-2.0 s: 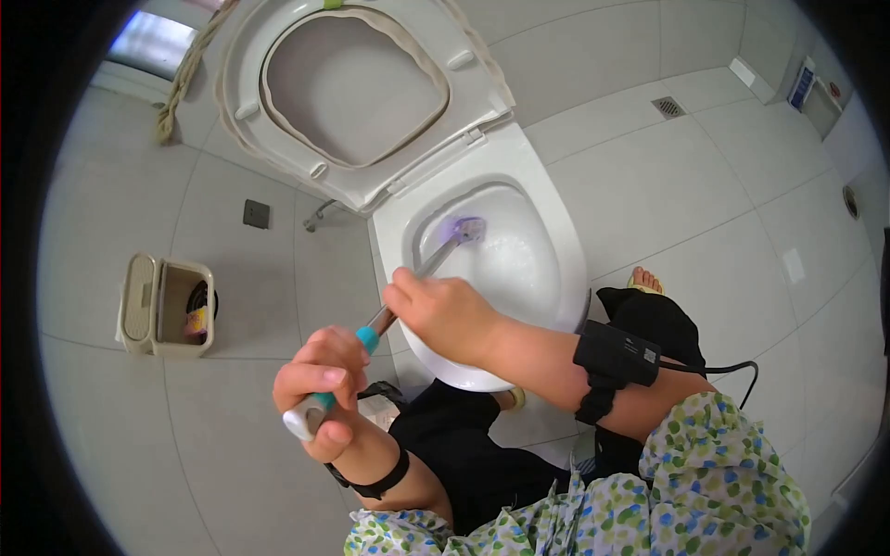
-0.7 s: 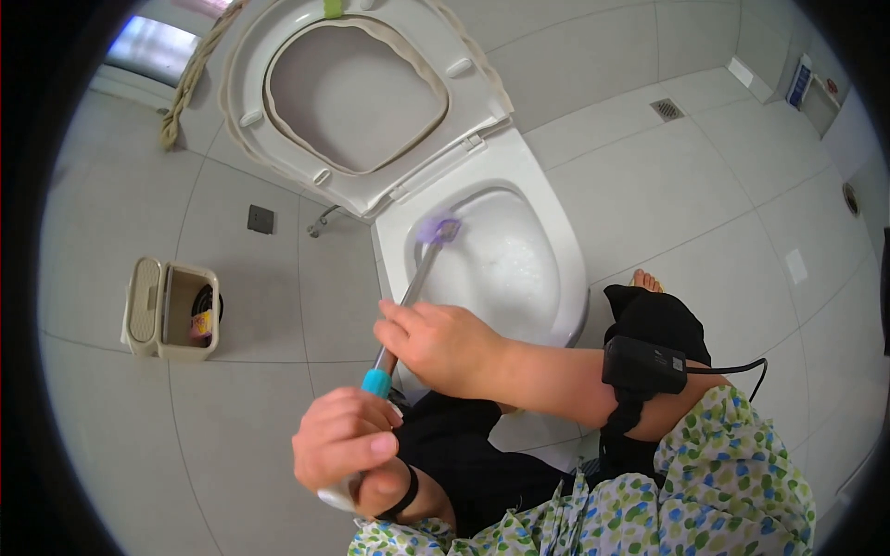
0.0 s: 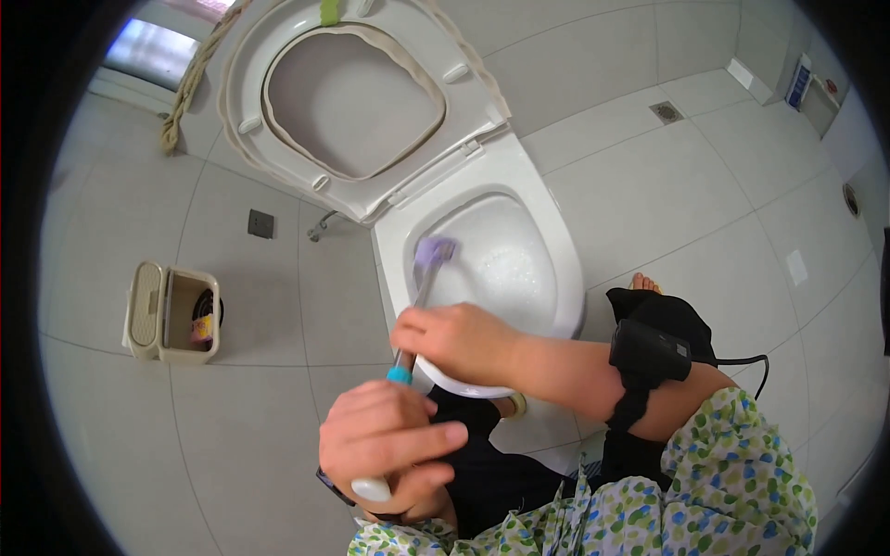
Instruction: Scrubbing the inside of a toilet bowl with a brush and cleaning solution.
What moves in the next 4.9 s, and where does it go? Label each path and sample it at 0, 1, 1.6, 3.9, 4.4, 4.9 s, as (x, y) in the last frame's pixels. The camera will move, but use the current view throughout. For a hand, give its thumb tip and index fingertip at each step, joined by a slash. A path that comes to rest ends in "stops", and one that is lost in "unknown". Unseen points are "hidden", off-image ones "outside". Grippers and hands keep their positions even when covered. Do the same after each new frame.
toilet brush with teal grip and purple head: (412, 325) (395, 337) (404, 343) (422, 311) (385, 299) (401, 381)
left hand: (453, 482)/(445, 437) (408, 489)/(393, 479) (301, 442)/(263, 403) (318, 327)/(331, 271) (353, 377)/(332, 321) (271, 528)/(283, 512)
right hand: (416, 362)/(413, 354) (402, 363)/(391, 353) (425, 343)/(415, 337) (440, 316)/(442, 310) (406, 297)/(401, 288) (421, 361)/(421, 357)

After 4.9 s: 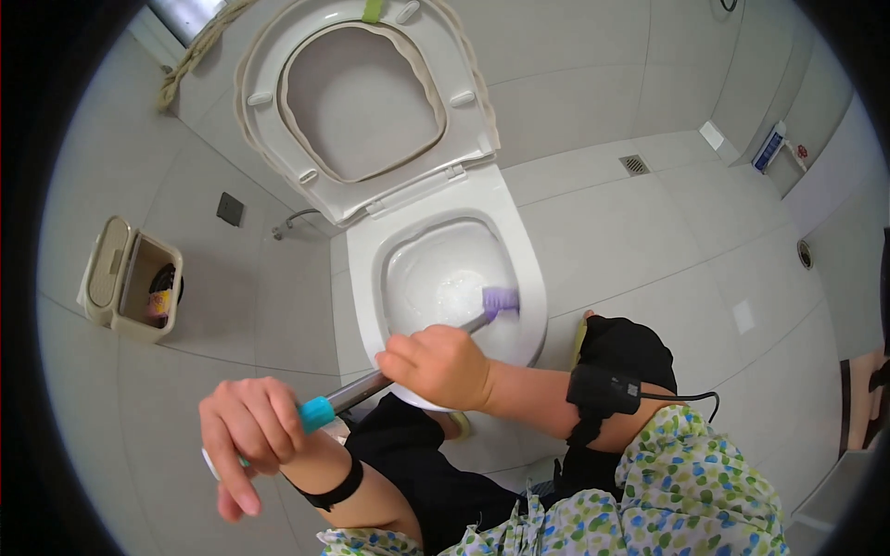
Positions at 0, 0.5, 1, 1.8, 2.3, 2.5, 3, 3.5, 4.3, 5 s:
toilet brush with teal grip and purple head: (387, 375) (360, 355) (406, 316) (494, 335) (462, 314) (467, 319) (525, 273) (482, 309) (484, 276) (434, 274)
left hand: (241, 525)/(256, 507) (391, 516)/(381, 471) (432, 317)/(430, 291) (488, 324)/(490, 303) (455, 320)/(461, 298) (464, 326)/(469, 299) (453, 330)/(457, 298) (438, 327)/(437, 299) (427, 331)/(422, 304) (394, 282)/(393, 272)
right hand: (396, 364)/(399, 359) (372, 350)/(368, 338) (408, 345)/(412, 320) (483, 340)/(488, 330) (455, 325)/(458, 314) (457, 326)/(456, 317) (517, 296)/(514, 294) (474, 274)/(484, 287) (519, 294)/(507, 285) (435, 225)/(457, 245)

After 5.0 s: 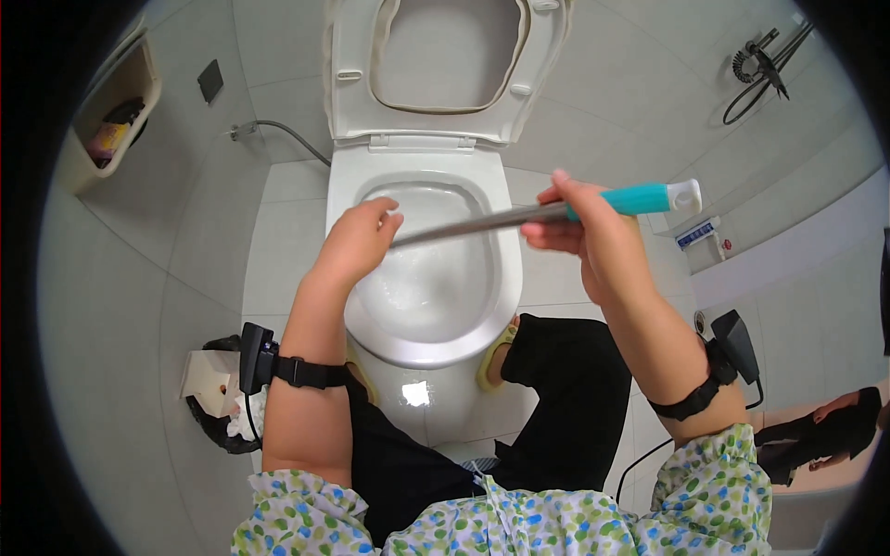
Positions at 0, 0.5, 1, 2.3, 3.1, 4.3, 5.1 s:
toilet brush with teal grip and purple head: (515, 217) (473, 271) (540, 248) (486, 272) (512, 285) (500, 235) (466, 269)
left hand: (397, 217)/(391, 208) (372, 183)/(368, 169) (354, 176)/(354, 173) (344, 170)/(346, 175) (364, 186)/(361, 190) (341, 181)/(337, 185) (336, 179)/(331, 180)
right hand: (554, 177)/(542, 202) (483, 265)/(484, 263) (567, 227)/(562, 228) (513, 289)/(497, 280) (546, 295)/(537, 291) (553, 209)/(543, 221) (487, 276)/(486, 268)

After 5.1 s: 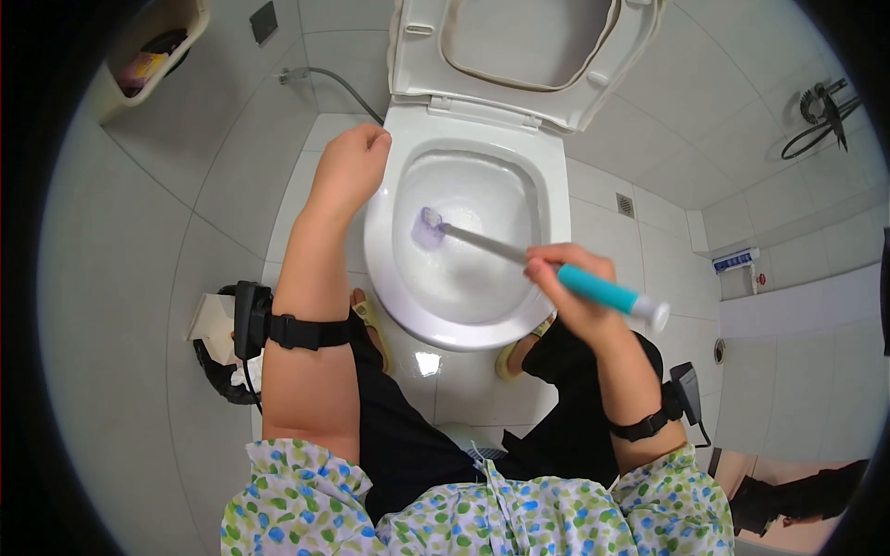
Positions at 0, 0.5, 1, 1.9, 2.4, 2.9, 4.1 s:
toilet brush with teal grip and purple head: (515, 256) (551, 263) (538, 250) (581, 252) (614, 276) (594, 305) (633, 270)
left hand: (386, 136)/(379, 137) (399, 145)/(392, 145) (408, 153)/(400, 150) (488, 260)/(506, 225) (522, 250)/(524, 242) (414, 176)/(420, 167) (509, 215)/(505, 210)
right hand: (536, 268)/(537, 259) (569, 284)/(573, 266) (562, 243)/(564, 242) (577, 251)/(581, 247) (605, 277)/(610, 270) (544, 337)/(550, 320) (613, 274)/(625, 272)

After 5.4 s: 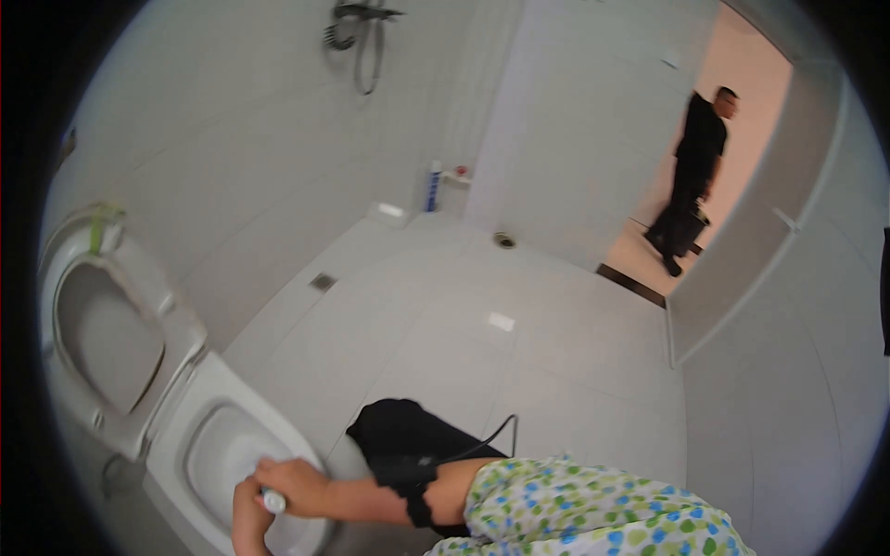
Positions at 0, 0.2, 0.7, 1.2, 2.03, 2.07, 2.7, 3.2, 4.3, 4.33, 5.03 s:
toilet brush with teal grip and purple head: (271, 495) (239, 502) (228, 466) (242, 488) (251, 470) (248, 472) (255, 473) (271, 463) (265, 467) (265, 469) (168, 421)
left hand: (271, 491)/(268, 483) (261, 498)/(254, 483) (213, 493)/(210, 486) (203, 489)/(202, 487) (200, 493)/(203, 493) (201, 490)/(203, 490) (204, 481)/(203, 479) (246, 517)/(281, 501) (280, 471)/(271, 454) (284, 474)/(277, 458) (322, 497)/(313, 500)
right hand: (264, 497)/(260, 484) (248, 507)/(232, 490) (207, 451)/(211, 433) (238, 478)/(233, 472) (248, 452)/(250, 452) (253, 462)/(253, 459) (266, 466)/(265, 460) (289, 454)/(285, 445) (295, 498)/(267, 489) (292, 502)/(264, 491) (150, 376)/(157, 373)

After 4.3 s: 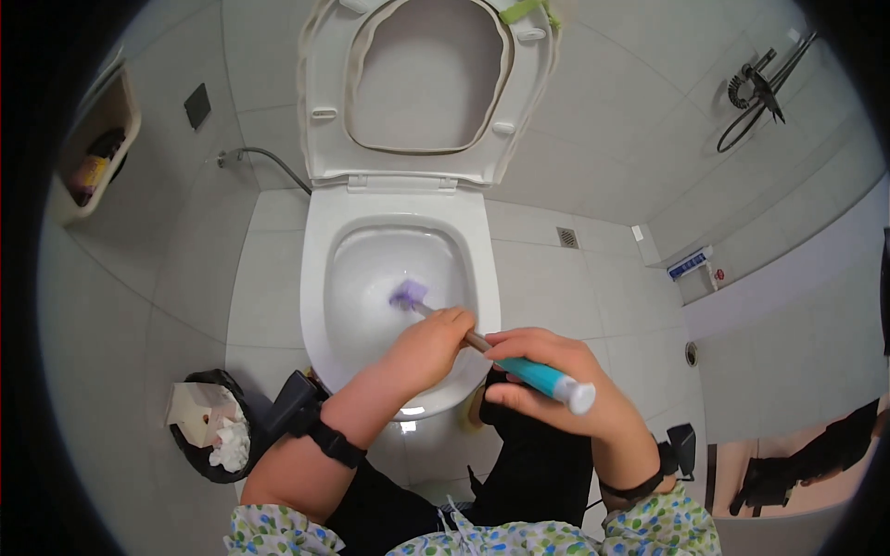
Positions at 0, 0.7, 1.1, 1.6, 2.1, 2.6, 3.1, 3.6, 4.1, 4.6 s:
toilet brush with teal grip and purple head: (473, 338) (475, 220) (431, 293) (397, 272) (403, 283) (455, 299) (529, 317) (468, 334) (459, 340) (421, 254)
left hand: (458, 347)/(470, 332) (456, 391)/(440, 383) (458, 399)/(442, 391) (452, 410)/(439, 397) (456, 407)/(442, 394) (458, 409)/(443, 394) (458, 407)/(439, 393) (379, 312)/(366, 318) (364, 285)/(351, 297) (487, 282)/(468, 206)
right hand: (498, 398)/(491, 367) (531, 179)/(522, 181) (447, 292)/(446, 279) (433, 275)/(434, 246) (433, 287)/(433, 268) (470, 291)/(473, 296) (577, 343)/(561, 328) (494, 340)/(492, 333) (468, 335)/(470, 343) (386, 273)/(401, 271)

